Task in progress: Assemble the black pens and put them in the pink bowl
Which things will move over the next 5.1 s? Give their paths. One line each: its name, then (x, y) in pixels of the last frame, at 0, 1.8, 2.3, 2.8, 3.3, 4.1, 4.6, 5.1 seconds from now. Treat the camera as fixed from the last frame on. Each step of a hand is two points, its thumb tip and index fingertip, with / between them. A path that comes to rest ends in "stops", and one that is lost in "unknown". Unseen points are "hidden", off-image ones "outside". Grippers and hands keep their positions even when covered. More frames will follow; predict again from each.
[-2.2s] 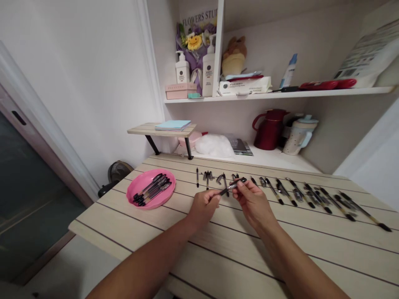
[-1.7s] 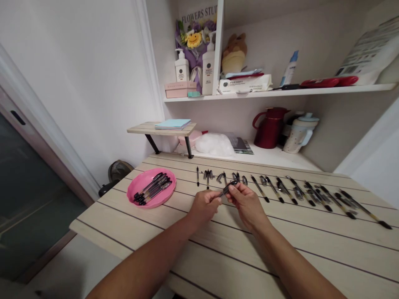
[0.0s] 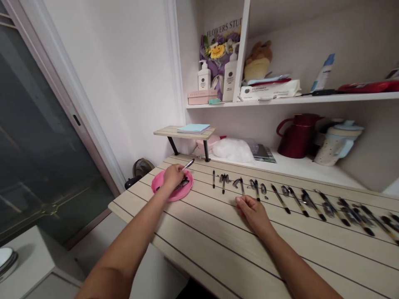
black pen: (214, 179) (210, 183) (207, 176) (204, 175) (204, 174) (247, 201) (243, 199) (243, 199)
small silver pen tip: (218, 175) (218, 175) hidden hidden hidden (257, 184) (254, 186) (251, 188)
left hand: (183, 173)/(185, 172) (215, 184)/(215, 186) (209, 177)/(212, 182) (206, 176)/(210, 180) (207, 175)/(210, 179) (245, 207)/(251, 214) (243, 204)/(248, 210) (242, 204)/(247, 210)
right hand: (237, 199)/(239, 208) (230, 186)/(232, 192) (214, 171)/(217, 168) (220, 169)/(222, 168) unknown

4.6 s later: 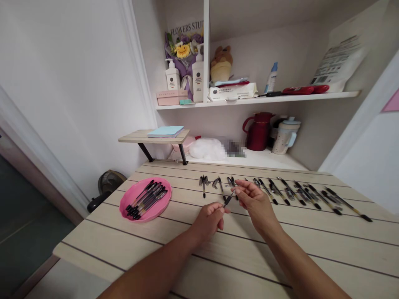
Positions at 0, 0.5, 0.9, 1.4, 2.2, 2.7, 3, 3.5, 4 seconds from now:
black pen: (224, 205) (224, 205) (224, 205) (225, 205) (225, 205) (225, 205) (224, 205) (223, 204) (218, 199)
small silver pen tip: (234, 190) (231, 194) (231, 194) (231, 196) (231, 196) (233, 196) (231, 197) (230, 196) (222, 188)
left hand: (225, 210)/(230, 215) (224, 210)/(229, 214) (223, 210)/(228, 213) (224, 209)/(229, 214) (224, 210)/(229, 215) (224, 211)/(229, 215) (223, 210)/(228, 215) (223, 209)/(228, 216) (217, 203)/(222, 205)
right hand: (235, 189)/(236, 183) (233, 192)/(233, 186) (231, 192)/(232, 186) (231, 192)/(232, 198) (231, 193)/(230, 194) (232, 193)/(230, 196) (229, 197)/(231, 198) (229, 197)/(231, 197) (233, 190)/(224, 189)

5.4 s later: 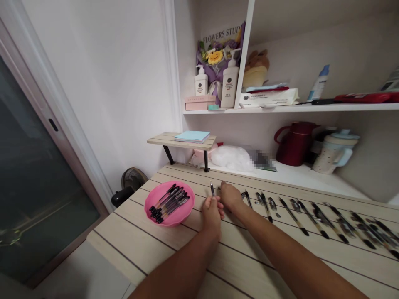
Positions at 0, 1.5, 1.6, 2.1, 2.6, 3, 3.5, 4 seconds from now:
black pen: (213, 195) (265, 235) (264, 235) (268, 235) (265, 232) (195, 183) hidden hidden
clear and black pen cap: hidden (287, 227) (285, 226) (283, 226) (278, 224) (203, 178) hidden hidden
left hand: (216, 198)/(219, 200) (266, 242)/(270, 252) (267, 242)/(271, 253) (265, 243)/(266, 257) (263, 240)/(265, 241) (195, 191)/(196, 188) (169, 196)/(170, 196) (233, 201)/(225, 194)
right hand: (221, 193)/(221, 191) (274, 229)/(279, 234) (276, 228)/(273, 229) (276, 227)/(269, 225) (277, 225)/(269, 225) (270, 229)/(264, 228) stops

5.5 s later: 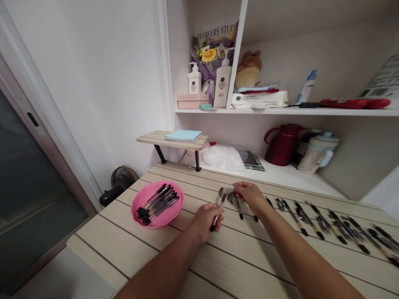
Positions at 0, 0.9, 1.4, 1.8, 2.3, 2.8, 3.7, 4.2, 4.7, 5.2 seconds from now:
black pen: (218, 212) (240, 220) (239, 220) (239, 218) (239, 217) (239, 217) (240, 217) (239, 218) (239, 218) (223, 215)
small silver pen tip: (234, 186) (250, 208) (250, 208) (248, 207) (249, 206) (249, 207) (249, 208) (249, 208) (250, 208) (230, 195)
left hand: (224, 212)/(222, 212) (241, 227)/(238, 228) (241, 226)/(238, 228) (239, 225)/(236, 225) (239, 224)/(238, 225) (239, 225)/(238, 225) (240, 227)/(237, 225) (239, 225)/(237, 225) (239, 227)/(236, 225) (231, 218)/(225, 215)
right hand: (233, 187)/(232, 189) (255, 205)/(254, 204) (252, 207)/(251, 207) (251, 207)/(249, 208) (252, 207)/(247, 202) (250, 208)/(246, 206) (251, 209)/(250, 208) (251, 209)/(250, 208) (251, 209)/(247, 204) (243, 195)/(238, 196)

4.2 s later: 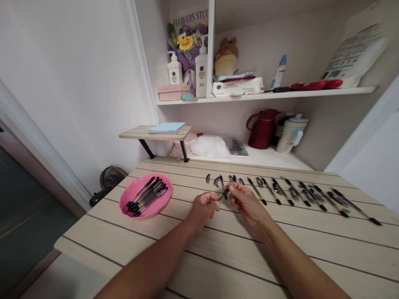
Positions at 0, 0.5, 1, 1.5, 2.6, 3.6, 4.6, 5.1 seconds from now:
black pen: (221, 198) (221, 198) (207, 198) (200, 185) (229, 203) (221, 199) hidden hidden
clear and black pen cap: (208, 178) (208, 178) (208, 178) hidden (243, 192) (232, 194) hidden hidden
small silver pen tip: (229, 188) (229, 188) (212, 179) hidden hidden hidden hidden hidden
left hand: (220, 204)/(220, 204) (221, 205)/(219, 205) (214, 200)/(209, 198) (200, 186)/(201, 191) (226, 211)/(231, 209) (221, 206)/(224, 197) (210, 181)/(208, 181) (224, 179)/(219, 179)
right hand: (230, 189)/(230, 188) (230, 189)/(227, 185) (224, 178)/(221, 179) (204, 181)/(202, 178) (240, 197)/(239, 194) (229, 205)/(228, 204) (222, 219)/(221, 221) (224, 215)/(222, 219)

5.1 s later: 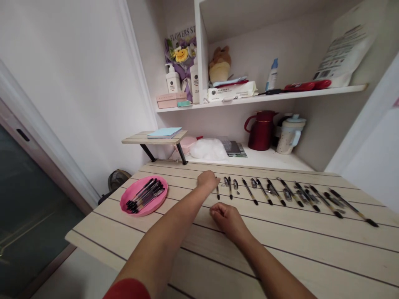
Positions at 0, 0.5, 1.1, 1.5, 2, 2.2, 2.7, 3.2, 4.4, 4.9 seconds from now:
black pen: (218, 189) (213, 175) (199, 197) (204, 201) (219, 207) stops
small silver pen tip: hidden hidden hidden (222, 185) (233, 194) (232, 193) stops
left hand: (219, 181)/(214, 180) (213, 172)/(213, 176) (203, 191)/(202, 190) (209, 195)/(209, 195) (221, 208)/(221, 205) stops
right hand: (214, 213)/(212, 217) (215, 212)/(213, 216) (212, 187)/(211, 186) (224, 191)/(222, 190) (234, 192)/(235, 191) (234, 192)/(234, 191) (228, 195)/(229, 197) stops

